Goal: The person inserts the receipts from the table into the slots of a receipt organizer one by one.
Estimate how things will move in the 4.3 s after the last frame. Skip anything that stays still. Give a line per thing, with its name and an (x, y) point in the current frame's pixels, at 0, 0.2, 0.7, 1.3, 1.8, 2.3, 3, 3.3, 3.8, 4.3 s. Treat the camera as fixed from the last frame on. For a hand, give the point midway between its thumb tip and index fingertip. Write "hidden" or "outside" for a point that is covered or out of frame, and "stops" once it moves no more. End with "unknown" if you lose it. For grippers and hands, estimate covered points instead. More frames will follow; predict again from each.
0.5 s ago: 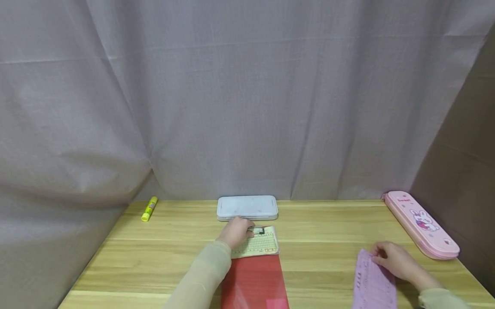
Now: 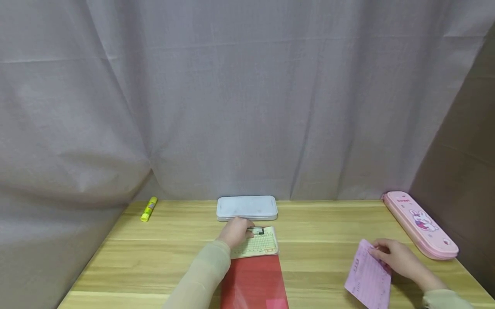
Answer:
pink paper receipt: (369, 276) (363, 272) (328, 262) (296, 255) (277, 255) (262, 251) (252, 251) (252, 252) (253, 252) (252, 244)
right hand: (376, 251) (374, 249) (355, 249) (323, 245) (305, 245) (292, 245) (280, 244) stops

